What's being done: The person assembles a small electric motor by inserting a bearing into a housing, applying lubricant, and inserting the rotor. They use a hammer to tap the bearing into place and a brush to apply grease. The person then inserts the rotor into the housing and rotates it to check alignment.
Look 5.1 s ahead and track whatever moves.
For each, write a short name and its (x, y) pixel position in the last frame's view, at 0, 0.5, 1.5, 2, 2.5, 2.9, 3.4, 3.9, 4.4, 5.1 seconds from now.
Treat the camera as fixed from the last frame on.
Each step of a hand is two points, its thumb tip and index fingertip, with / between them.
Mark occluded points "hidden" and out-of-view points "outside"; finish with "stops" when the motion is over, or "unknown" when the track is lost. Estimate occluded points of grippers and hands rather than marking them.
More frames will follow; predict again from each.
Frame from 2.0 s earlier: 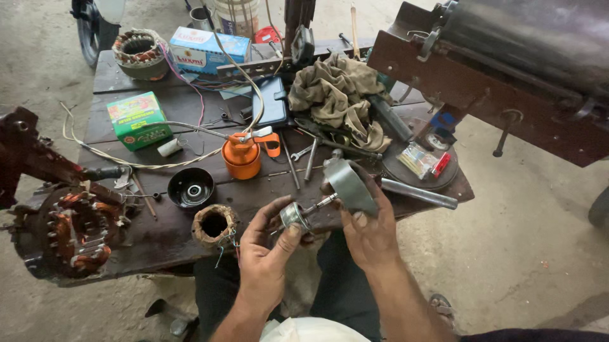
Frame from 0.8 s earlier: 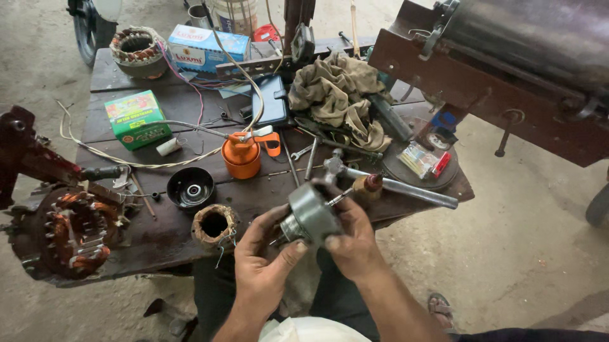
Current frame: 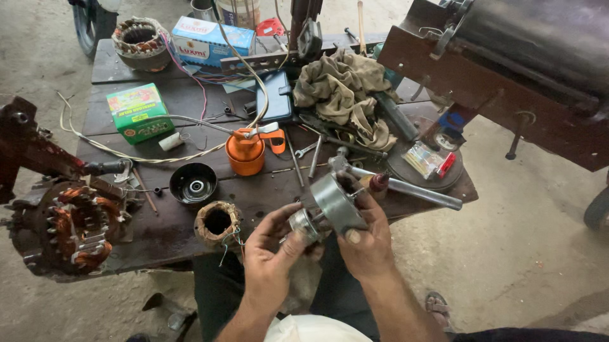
metal rotor with shaft: (304, 225) (297, 230) (264, 225) (289, 228) (294, 232) (258, 248) (219, 246) (215, 235) (177, 268) (210, 277)
grey motor end housing: (336, 202) (318, 215) (279, 222) (302, 219) (323, 213) (347, 196) (298, 211) (290, 210) stops
dark motor end housing with bearing: (194, 184) (194, 184) (194, 184) (194, 184) (194, 184) (194, 184) (194, 184) (194, 184) (194, 184) (283, 180)
left hand: (303, 235)/(301, 210) (311, 246)/(296, 211) (263, 246)/(251, 208) (304, 242)/(280, 213) (305, 248)/(285, 224) (270, 266)/(249, 235) (207, 251)/(209, 222) (208, 248)/(202, 230) (164, 287)/(164, 254) (203, 298)/(190, 264)
right hand: (350, 234)/(340, 179) (332, 251)/(321, 187) (325, 241)/(319, 201) (335, 239)/(321, 203) (346, 232)/(332, 187) (369, 211)/(358, 170) (296, 231)/(313, 185) (303, 225)/(315, 200) (239, 203)/(221, 186) (306, 203)/(304, 191)

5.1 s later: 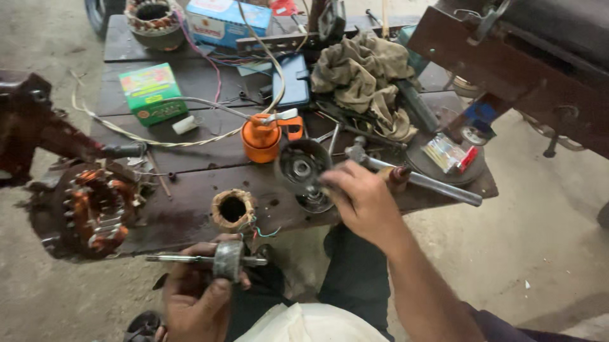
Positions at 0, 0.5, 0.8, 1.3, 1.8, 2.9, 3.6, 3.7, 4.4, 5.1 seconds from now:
metal rotor with shaft: (227, 260) (298, 239) (298, 209) (303, 193) (304, 184) (302, 180) (298, 179) (300, 178) (304, 183) (316, 189)
dark motor end housing with bearing: (304, 166) (323, 188) (323, 188) (323, 188) (323, 188) (323, 188) (323, 188) (323, 188) (330, 190) (341, 198)
oil bottle with red nozzle: (394, 179) (394, 179) (386, 176) (377, 162) (378, 153) (388, 170) (402, 193) stops
left hand: (221, 280)/(208, 246) (302, 264)/(285, 234) (300, 228)/(282, 205) (304, 205)/(290, 189) (306, 194)/(294, 180) (302, 189)/(292, 177) (299, 188)/(286, 174) (303, 187)/(288, 173) (312, 191)/(296, 177) (325, 206)/(307, 176)
right hand: (325, 191)/(324, 178) (363, 207)/(392, 193) (367, 189)/(402, 165) (384, 175)/(375, 151) (388, 165)/(369, 145) (372, 186)/(395, 151) (372, 211)/(426, 194) (352, 231)/(397, 210) (304, 210)/(348, 171) (320, 227)/(350, 168)

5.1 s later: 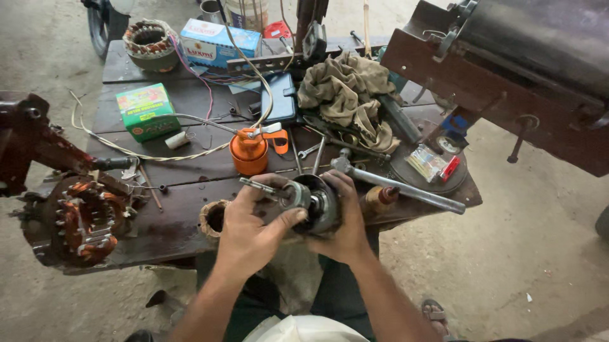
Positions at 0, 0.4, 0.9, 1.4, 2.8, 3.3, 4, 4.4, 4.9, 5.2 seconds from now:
metal rotor with shaft: (295, 197) (303, 211) (301, 213) (301, 208) (296, 208) (295, 207) (294, 212) (295, 212) (302, 210) (305, 209)
dark motor end housing with bearing: (316, 204) (323, 216) (320, 216) (314, 210) (311, 212) (307, 211) (309, 220) (309, 218) (314, 217) (314, 215)
left hand: (303, 213)/(287, 185) (309, 240)/(299, 173) (304, 241)/(294, 169) (309, 233)/(288, 157) (299, 212)/(263, 151) (300, 222)/(274, 163) (298, 235)/(286, 168) (304, 215)/(275, 155) (295, 226)/(270, 150) (300, 209)/(269, 156)
right hand: (303, 235)/(329, 176) (334, 256)/(323, 177) (331, 256)/(325, 180) (332, 244)/(321, 177) (336, 235)/(317, 184) (332, 236)/(311, 183) (330, 237)/(313, 189) (330, 239)/(317, 189) (335, 239)/(325, 188) (337, 238)/(325, 184)

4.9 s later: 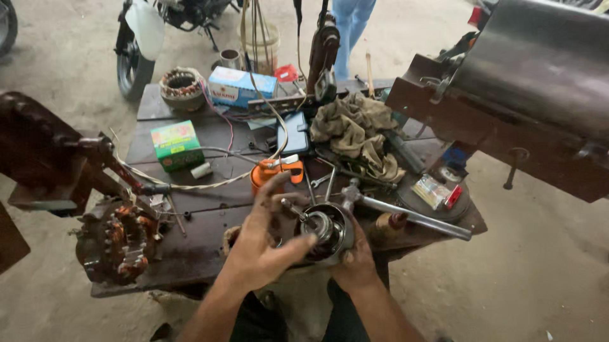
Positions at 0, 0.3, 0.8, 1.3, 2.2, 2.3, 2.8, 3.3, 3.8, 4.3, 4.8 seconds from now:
metal rotor with shaft: (316, 226) (317, 226) (311, 226) (291, 217) (306, 232) (308, 234) (311, 230) (312, 231) (291, 224) (318, 216) (314, 220)
dark motor end housing with bearing: (326, 233) (327, 231) (325, 232) (327, 233) (326, 238) (326, 238) (324, 237) (319, 238) (298, 230) (321, 219) (309, 220)
oil bottle with red nozzle: (388, 227) (388, 227) (388, 227) (388, 227) (388, 227) (388, 227) (388, 227) (388, 227) (388, 227) (388, 227) (348, 165)
left hand: (311, 240)/(286, 173) (313, 226)/(283, 179) (317, 247)/(310, 195) (296, 236)/(283, 193) (313, 254)/(297, 216) (314, 259)/(305, 217) (325, 251)/(303, 207) (322, 254)/(301, 198) (318, 251)/(277, 183) (333, 240)/(312, 186) (329, 258)/(304, 218)
right hand: (346, 255)/(333, 208) (348, 253)/(334, 204) (347, 257)/(330, 205) (342, 269)/(336, 201) (328, 284)/(335, 206) (330, 283)/(335, 206) (324, 281)/(335, 208) (320, 283)/(333, 209) (324, 265)/(345, 235) (370, 234)/(411, 211) (342, 184)/(378, 136)

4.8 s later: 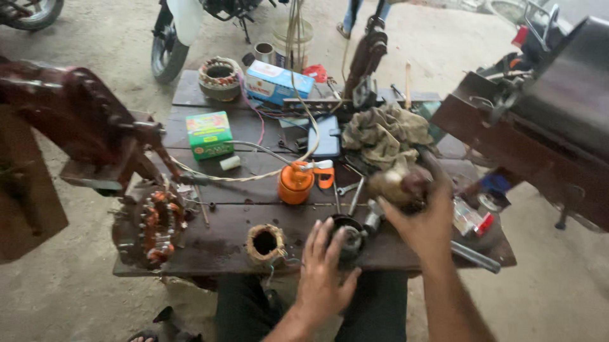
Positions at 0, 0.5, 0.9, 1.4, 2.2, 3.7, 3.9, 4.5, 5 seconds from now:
metal rotor with shaft: (349, 238) (349, 238) (349, 238) (349, 238) (349, 238) (349, 238) (344, 231) (376, 217) (379, 227)
oil bottle with red nozzle: (400, 186) (246, 113) (241, 119) (249, 121) stops
crumpled khaki rag: (387, 136) (387, 136) (387, 136) (391, 137) (388, 150) stops
left hand: (356, 272)/(341, 230) (352, 274)/(338, 234) (356, 272)/(345, 234) (357, 274)/(340, 228) (360, 294)/(330, 223) (329, 289)/(324, 272) (342, 286)/(322, 242) (350, 256)/(320, 209) (359, 272)/(339, 234)
right hand: (382, 202)/(430, 161) (253, 136)/(244, 86) (255, 142)/(240, 94) (366, 129)/(384, 100) (418, 157)/(420, 144) (338, 253)/(354, 209) (339, 246)/(352, 209) (367, 232)/(391, 201) (372, 236)/(390, 213)

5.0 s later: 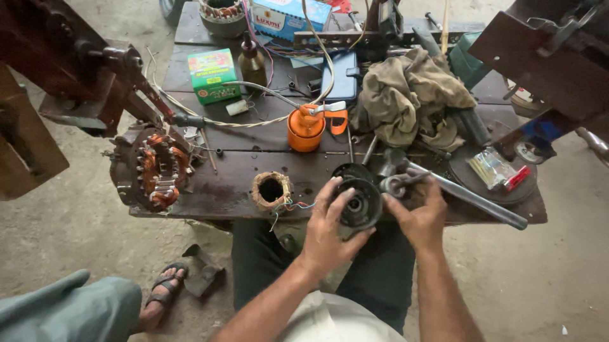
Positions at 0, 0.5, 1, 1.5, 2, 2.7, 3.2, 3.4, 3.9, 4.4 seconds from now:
metal rotor with shaft: (395, 185) (378, 179) (372, 177) (360, 176) (360, 176) (360, 176) (360, 176) (360, 176) hidden hidden
grey motor end housing: (350, 174) (350, 174) (338, 162) (332, 158) stops
dark motor end housing with bearing: (357, 203) (330, 223) (337, 204) (333, 198) (349, 214) (332, 202) (358, 206) (357, 207) (341, 205) (347, 205)
left hand: (369, 230)/(350, 190) (339, 251)/(313, 209) (348, 229)/(325, 187) (336, 231)/(320, 195) (344, 249)/(337, 232) (326, 234)/(332, 218) (333, 242)/(336, 223) (323, 260)/(322, 246) (264, 222)/(283, 190) (285, 219)/(296, 197)
right hand: (386, 195)/(408, 171) (365, 190)/(390, 157) (361, 180)/(387, 161) (357, 216)/(362, 196) (366, 242)/(364, 197) (329, 242)/(345, 174) (353, 247)/(364, 178) (354, 250)/(364, 177) (346, 246)/(348, 173) (357, 248)/(351, 183)

